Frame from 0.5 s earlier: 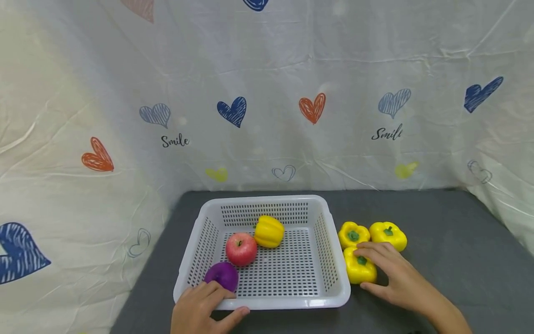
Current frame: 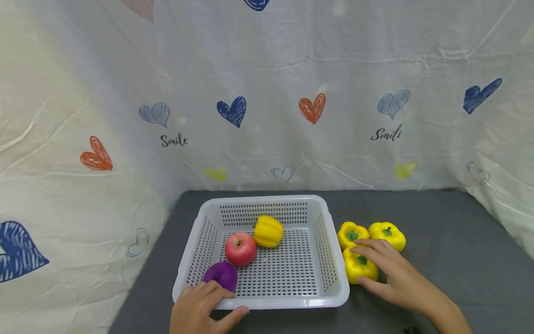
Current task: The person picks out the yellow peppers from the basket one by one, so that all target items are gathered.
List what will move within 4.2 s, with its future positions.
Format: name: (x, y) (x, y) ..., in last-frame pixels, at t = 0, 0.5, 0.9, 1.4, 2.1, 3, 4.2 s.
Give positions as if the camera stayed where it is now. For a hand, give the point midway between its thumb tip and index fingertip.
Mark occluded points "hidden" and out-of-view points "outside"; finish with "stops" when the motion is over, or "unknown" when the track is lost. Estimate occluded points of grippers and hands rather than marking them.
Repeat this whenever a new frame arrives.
yellow bell pepper: (268, 232) (268, 232) (268, 232) (268, 232) (267, 234) (277, 254) (272, 256)
right hand: (352, 267) (325, 254) (293, 243) (270, 232) (260, 238) (266, 262) (269, 260)

